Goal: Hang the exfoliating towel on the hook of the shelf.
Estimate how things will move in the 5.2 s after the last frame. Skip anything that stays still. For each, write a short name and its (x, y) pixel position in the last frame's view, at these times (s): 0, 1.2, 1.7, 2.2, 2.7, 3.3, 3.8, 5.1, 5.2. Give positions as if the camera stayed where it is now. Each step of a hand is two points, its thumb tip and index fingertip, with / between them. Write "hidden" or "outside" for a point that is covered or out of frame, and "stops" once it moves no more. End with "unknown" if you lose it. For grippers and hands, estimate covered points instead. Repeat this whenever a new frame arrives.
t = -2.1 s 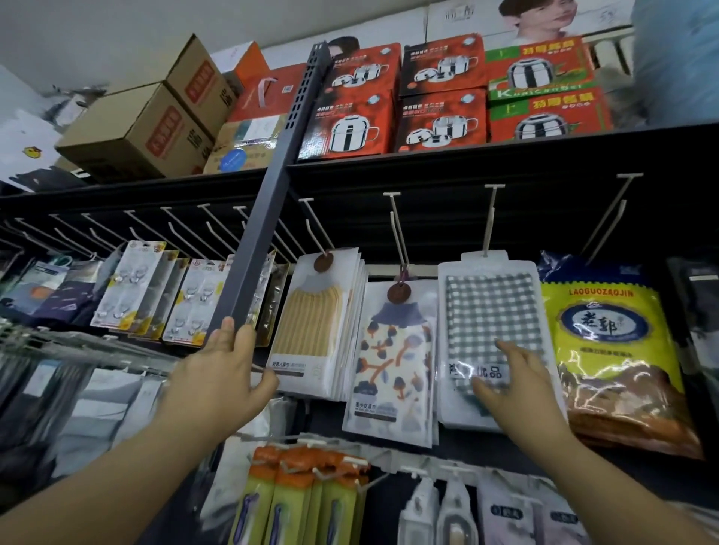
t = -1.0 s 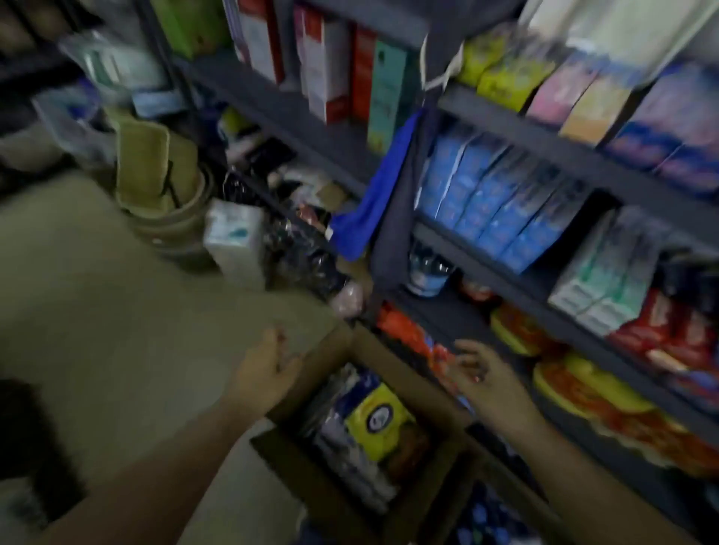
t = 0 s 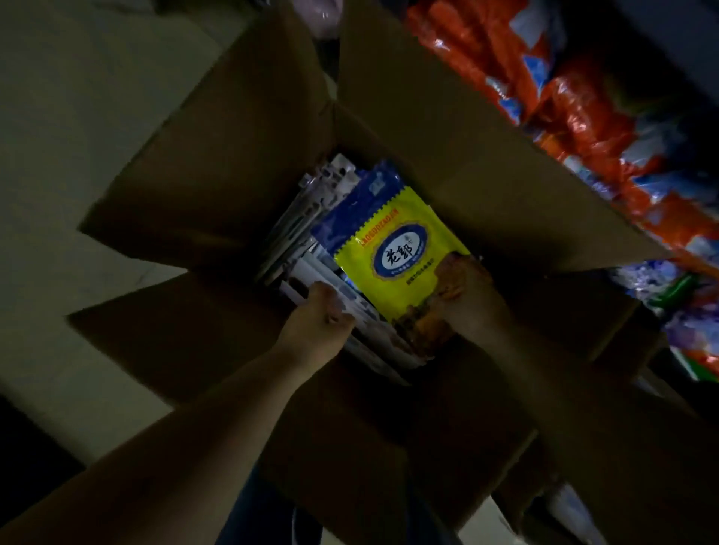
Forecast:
yellow and blue bath towel packet: (399, 256) (328, 365) hidden hidden hidden hidden hidden hidden hidden
left hand: (348, 311)/(344, 295) (301, 365)/(299, 345) (240, 298)/(224, 248) unknown
right hand: (428, 299)/(447, 264) (363, 399)/(364, 373) (401, 337)/(395, 315) unknown

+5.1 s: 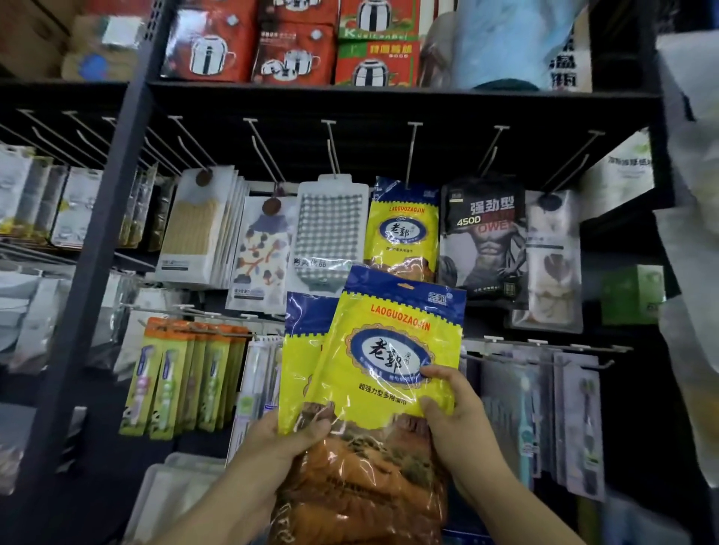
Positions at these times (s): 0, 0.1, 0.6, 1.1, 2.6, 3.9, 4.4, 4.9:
yellow and blue bath towel packet: (380, 405) (368, 399) (330, 361) (396, 241) (402, 190) (389, 205) stops
yellow and blue bath towel packet: (299, 376) (291, 368) (279, 331) (273, 322) (274, 292) (286, 289) (382, 257) (405, 183)
left hand: (347, 423)/(318, 405) (338, 419)/(298, 400) (291, 354)/(290, 358) (235, 294)/(246, 298) (231, 270)/(243, 278) (250, 269)/(255, 270) (275, 283)/(271, 270) (232, 277)/(237, 276)
right hand: (422, 396)/(414, 368) (413, 390)/(415, 347) (398, 423)/(410, 398) (442, 303)/(468, 246) (432, 242)/(442, 210) (358, 293)/(362, 290) (404, 316)/(403, 308) (421, 229)/(422, 227)

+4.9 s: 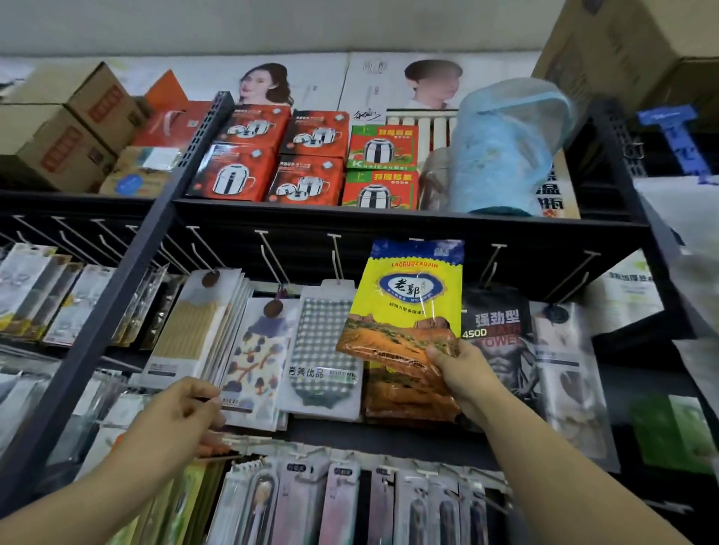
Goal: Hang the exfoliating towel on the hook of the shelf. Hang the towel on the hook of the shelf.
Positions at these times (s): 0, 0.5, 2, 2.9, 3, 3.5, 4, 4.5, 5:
yellow and blue bath towel packet: (407, 303) (405, 313) (410, 351) stops
left hand: (214, 404)/(220, 403) (207, 406)/(214, 405) (173, 505)/(179, 505) unknown
right hand: (425, 347)/(426, 344) (425, 351)/(424, 347) (366, 459)/(377, 436) unknown

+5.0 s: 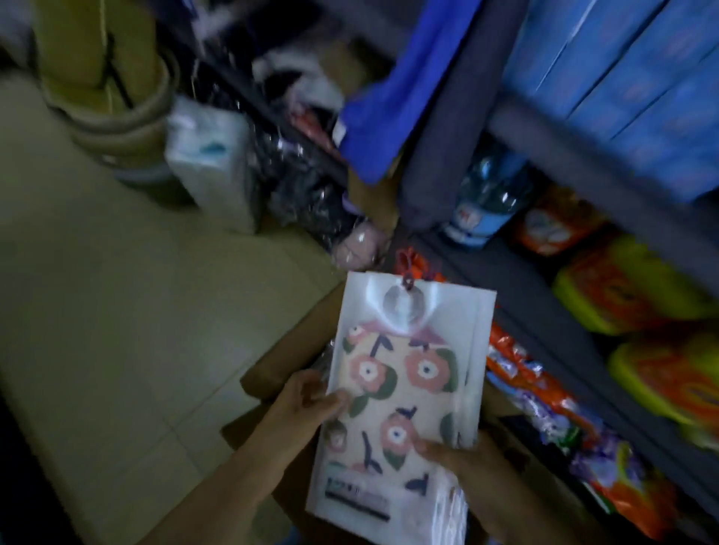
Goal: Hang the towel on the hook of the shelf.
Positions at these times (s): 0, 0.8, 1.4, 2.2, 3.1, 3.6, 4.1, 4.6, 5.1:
pink flower exfoliating towel packet: (399, 405) (671, 311) (664, 62) hidden hidden hidden hidden hidden hidden

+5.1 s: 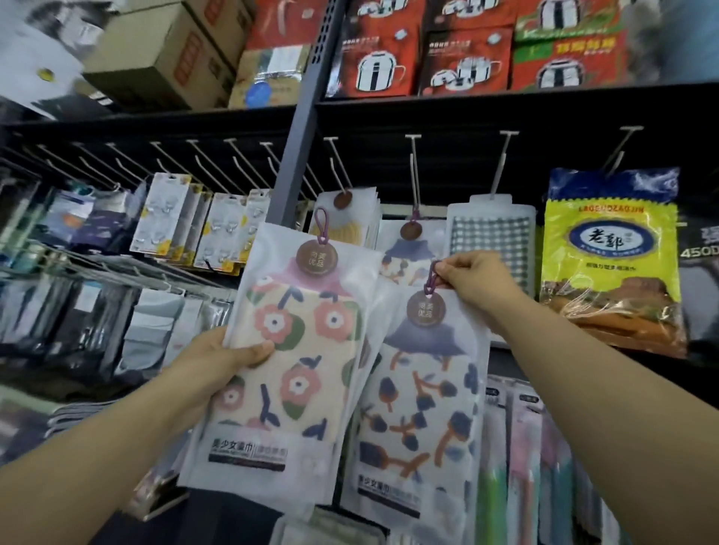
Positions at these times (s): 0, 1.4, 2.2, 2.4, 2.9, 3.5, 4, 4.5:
pink flower exfoliating towel packet: (290, 365) (281, 264) (285, 267) (285, 269) (283, 271) (302, 254) (282, 258) (299, 256)
blue bud patterned towel packet: (418, 414) (372, 253) (380, 265) (390, 276) (398, 284) (402, 287) (402, 287) hidden
leaf patterned towel packet: (376, 343) hidden hidden (347, 270) (352, 261) (370, 234) (383, 266) (397, 273)
left hand: (274, 345)/(272, 340) (290, 244)/(277, 239) (292, 239)/(281, 235) (290, 240)/(280, 236) (292, 241)/(279, 237) (296, 219)/(285, 223) (270, 231)/(265, 231) (285, 220)/(284, 221)
right hand: (437, 262)/(432, 273) (416, 159)/(414, 158) (406, 194)/(415, 178) (387, 216)/(416, 183) (387, 246)/(399, 226) (378, 190)/(374, 204) (422, 204)/(428, 204) (427, 198)/(428, 197)

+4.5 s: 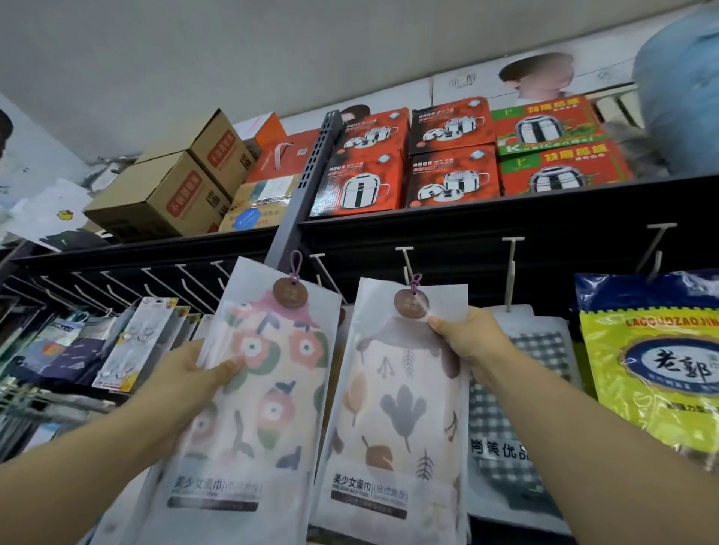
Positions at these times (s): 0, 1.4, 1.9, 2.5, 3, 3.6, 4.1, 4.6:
pink flower exfoliating towel packet: (258, 405) (249, 405) (256, 406) (264, 403) (338, 387) (388, 392) (385, 394) (393, 423)
leaf patterned towel packet: (399, 416) (380, 394) (387, 409) (404, 516) (404, 516) (404, 516) (404, 516) hidden
left hand: (242, 357)/(243, 356) (262, 360)/(263, 362) (262, 358)/(265, 359) (259, 354)/(261, 355) (262, 349)/(263, 362) (254, 360)/(255, 368) stops
right hand: (428, 316)/(429, 315) (414, 303)/(418, 306) (419, 329)/(424, 332) (342, 340)/(369, 320) (360, 361)/(363, 354) (413, 359)/(413, 356) (414, 357)/(413, 356) (411, 387)/(417, 387)

